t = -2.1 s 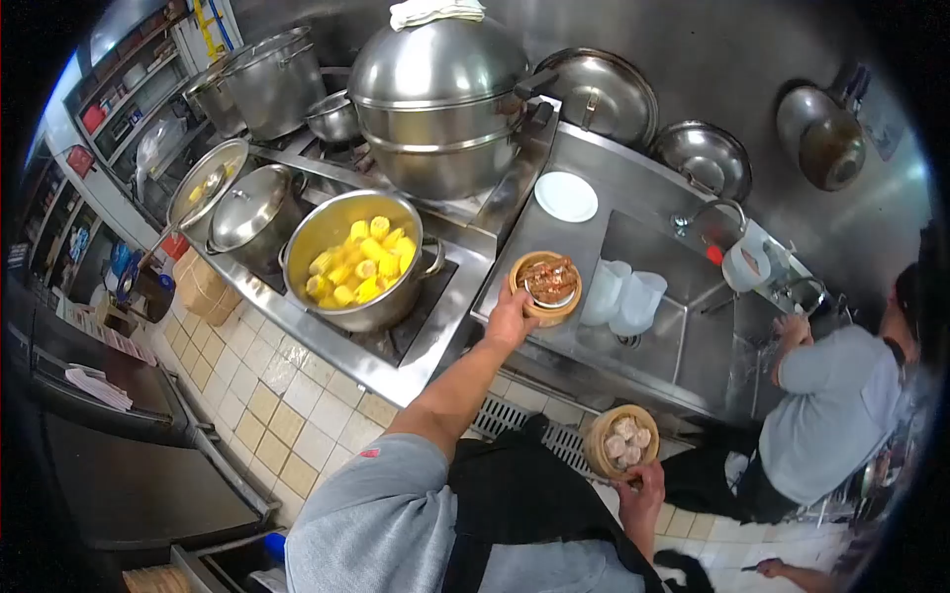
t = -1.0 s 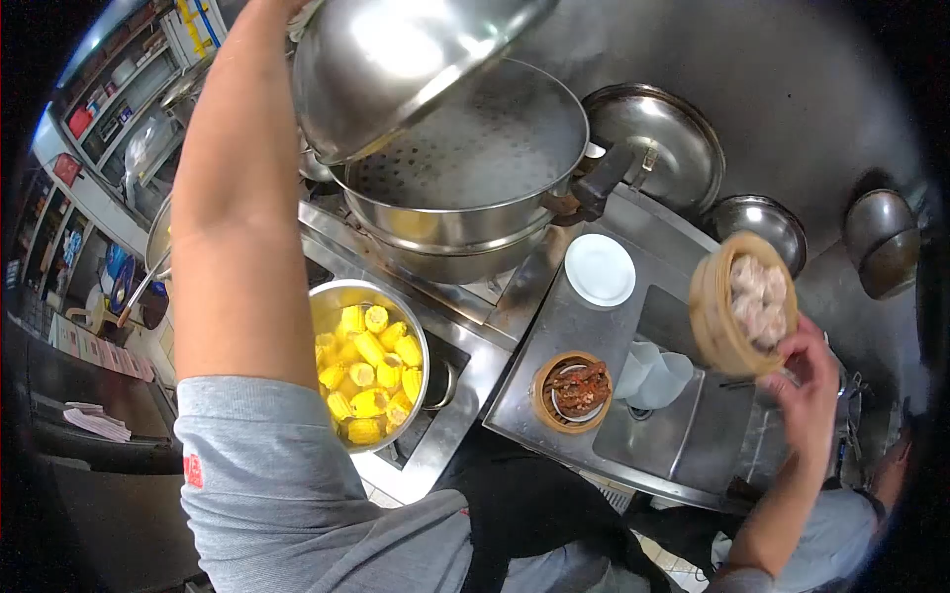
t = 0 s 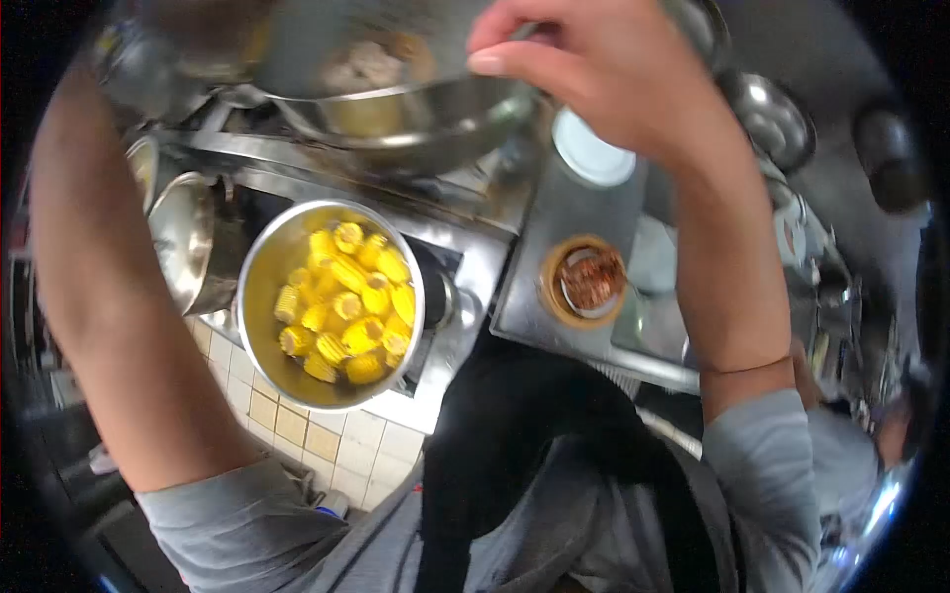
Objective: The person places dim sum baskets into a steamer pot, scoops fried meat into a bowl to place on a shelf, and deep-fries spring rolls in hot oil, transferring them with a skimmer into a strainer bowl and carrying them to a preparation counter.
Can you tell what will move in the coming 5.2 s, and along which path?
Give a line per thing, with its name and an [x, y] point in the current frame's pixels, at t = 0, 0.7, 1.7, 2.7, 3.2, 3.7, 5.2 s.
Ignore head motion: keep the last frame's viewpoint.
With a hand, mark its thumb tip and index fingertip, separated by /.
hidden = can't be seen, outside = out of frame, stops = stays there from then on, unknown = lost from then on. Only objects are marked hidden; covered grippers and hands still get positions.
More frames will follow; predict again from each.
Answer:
bamboo basket with dish of reddish-brown meat: [583, 282] [586, 281] outside hidden hidden hidden hidden

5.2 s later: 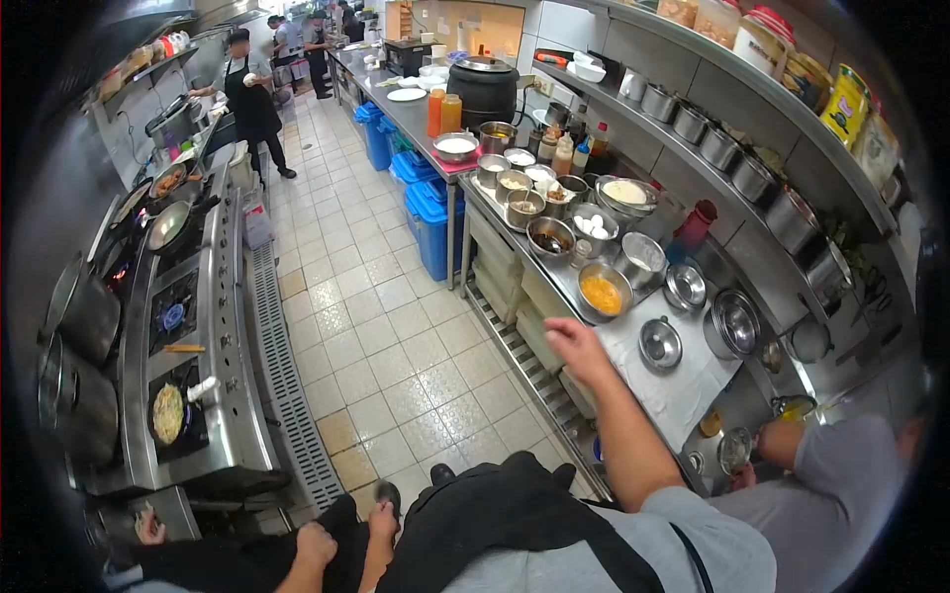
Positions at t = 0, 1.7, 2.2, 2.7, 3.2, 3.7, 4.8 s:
left hand: [389, 505]/[389, 503] [344, 275]/[346, 279] [347, 263]/[344, 267] [335, 255]/[332, 263] [276, 230]/[274, 238] [209, 176]/[201, 187] [300, 174]/[306, 184]
right hand: [551, 336]/[549, 325] [598, 32]/[598, 29] [582, 36]/[589, 36] [411, 115]/[408, 113] [383, 169]/[384, 171] [340, 143]/[340, 144] [206, 157]/[206, 162]

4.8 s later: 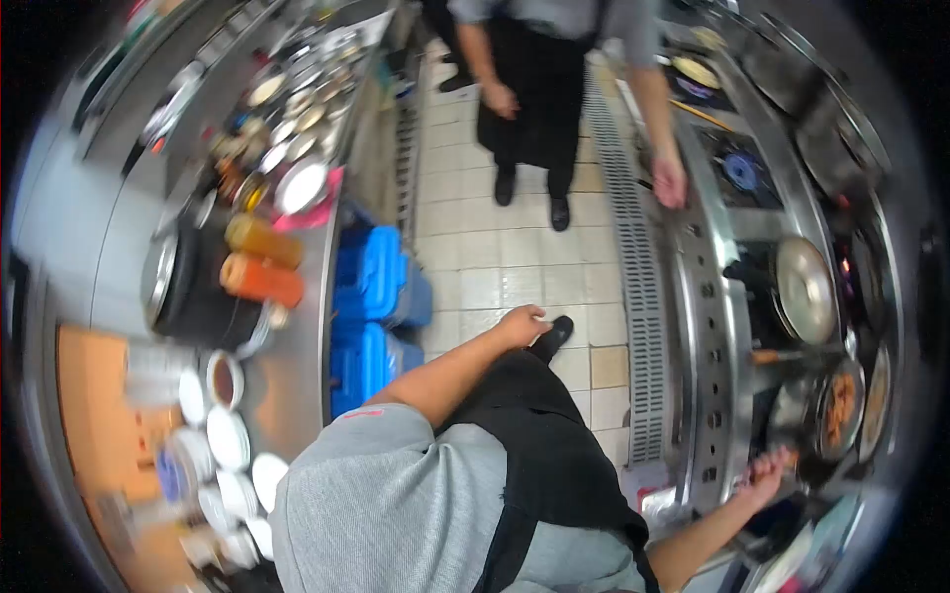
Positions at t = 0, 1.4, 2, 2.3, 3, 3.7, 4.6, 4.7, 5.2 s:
mesh skimmer with wooden handle: [839, 409] [631, 396] [503, 450] [422, 428] [233, 452] [212, 430] [402, 431] [484, 462] [726, 566]
white square dish: hidden hidden [227, 494] [234, 470] [260, 441] [260, 441] [276, 412] [279, 407] [272, 412]
pile of fried meat pieces: [840, 406] [624, 401] [498, 451] [420, 430] [239, 451] [258, 422] [269, 414] [272, 410] [260, 417]
left hand: [550, 333]/[543, 321] [253, 503]/[242, 503] [219, 512]/[222, 515] [223, 489]/[216, 485] [283, 440]/[241, 422] [276, 435]/[242, 414] [273, 436]/[261, 424] [274, 431]/[267, 421] [270, 438]/[253, 416]
right hand: [784, 454]/[780, 446] [582, 520]/[581, 517] [489, 576]/[494, 568] [455, 581]/[463, 568] [335, 549]/[345, 545] [329, 545]/[323, 528] [454, 568]/[460, 563] [488, 572]/[493, 571] outside

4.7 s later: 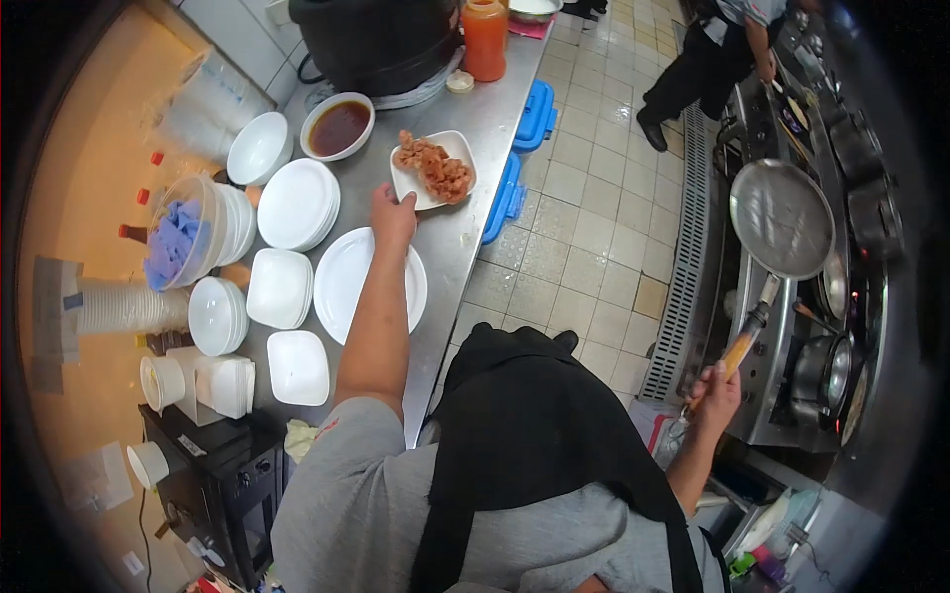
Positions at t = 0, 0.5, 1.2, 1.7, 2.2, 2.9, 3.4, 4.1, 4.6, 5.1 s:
mesh skimmer with wooden handle: [781, 219] [842, 375] [864, 419] [858, 414] [852, 366] [858, 357] stops
white square dish: [432, 170] [434, 167] [434, 167] [430, 167] [511, 174] [654, 191] [646, 180] [624, 176] [610, 166] [537, 162]
pile of fried meat pieces: [432, 166] [429, 160] [422, 161] [420, 162] [496, 171] [649, 192] [643, 182] [621, 176] [607, 168] [533, 162]
left hand: [418, 193]/[396, 186] [416, 196]/[417, 156] [425, 206]/[419, 203] [424, 189]/[430, 193] [492, 199]/[485, 191] [622, 201]/[616, 184] [614, 191]/[609, 178] [595, 191]/[588, 176] [585, 183]/[575, 169] [517, 187]/[507, 174]
right hand: [721, 363]/[716, 367] [767, 428]/[761, 431] [793, 444]/[790, 445] [804, 442]/[804, 447] [817, 417]/[824, 421] [699, 254]/[694, 229] [686, 242]/[683, 218] [682, 272]/[673, 254] [687, 274]/[676, 262] [674, 265]/[665, 259]

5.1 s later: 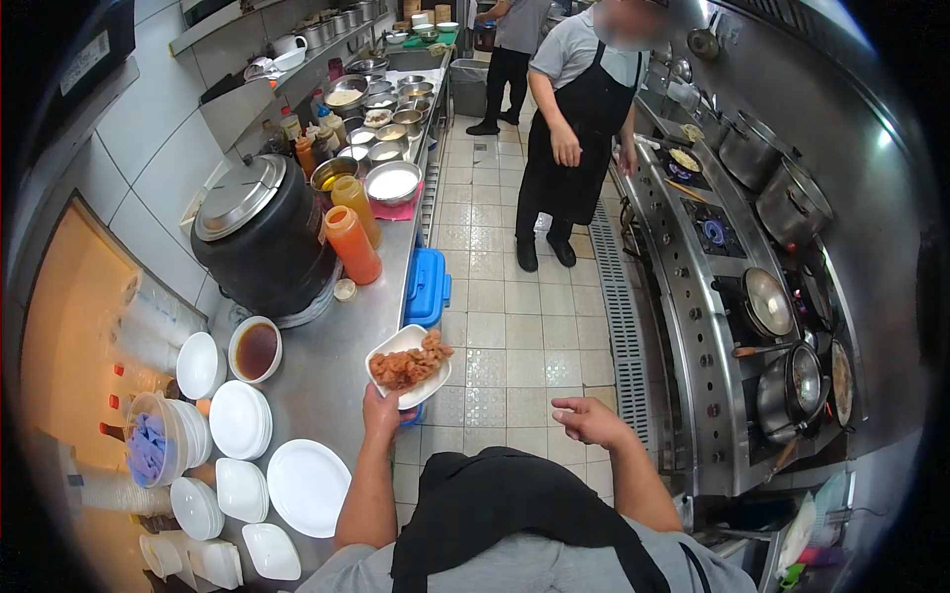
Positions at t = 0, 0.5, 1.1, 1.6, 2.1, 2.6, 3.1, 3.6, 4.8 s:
white square dish: [408, 368] [402, 334] [528, 249] [501, 150] [473, 90] [454, 44] [485, 31] [466, 24] outside
pile of fried meat pieces: [410, 363] [402, 331] [530, 246] [504, 145] [476, 87] [457, 42] [486, 29] [467, 22] outside
left hand: [401, 390]/[392, 378] [391, 359]/[382, 349] [505, 265]/[503, 256] [476, 160]/[481, 154] [442, 92]/[445, 98] [434, 76]/[430, 80] [462, 68]/[459, 70] [444, 59]/[440, 62] [433, 20]/[425, 20]
right hand: [558, 416]/[554, 408] [620, 468]/[622, 477] [599, 287]/[598, 266] [532, 154]/[529, 136] [499, 91]/[497, 83] [469, 52]/[473, 48] [495, 38]/[499, 34] [475, 29]/[478, 26] outside

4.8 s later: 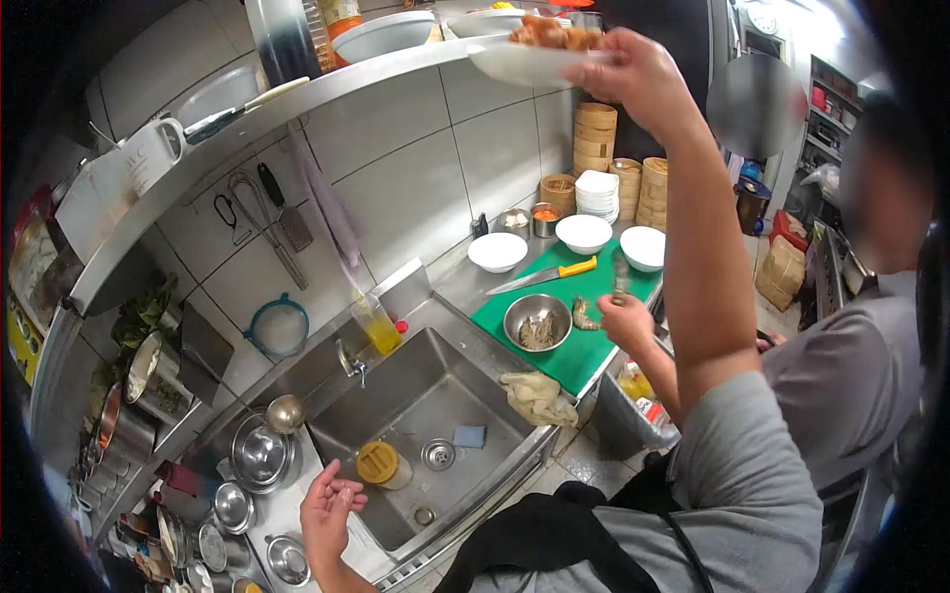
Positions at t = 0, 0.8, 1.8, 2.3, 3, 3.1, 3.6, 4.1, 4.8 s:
white square dish: [534, 59] [478, 22] [467, 17] [458, 20] [452, 24] [452, 24] hidden hidden hidden
pile of fried meat pieces: [555, 34] hidden outside outside [447, 13] [447, 13] hidden hidden hidden
left hand: [347, 492]/[334, 465] [297, 437]/[277, 414] [348, 503]/[320, 482] [373, 40]/[361, 20] [358, 126]/[343, 86] [324, 260]/[299, 221] outside outside outside
right hand: [575, 77]/[596, 64] [503, 9]/[516, 10] [478, 17]/[485, 13] [465, 14]/[484, 15] [494, 29]/[506, 21] [524, 40]/[519, 38] [462, 358]/[467, 355] outside unknown

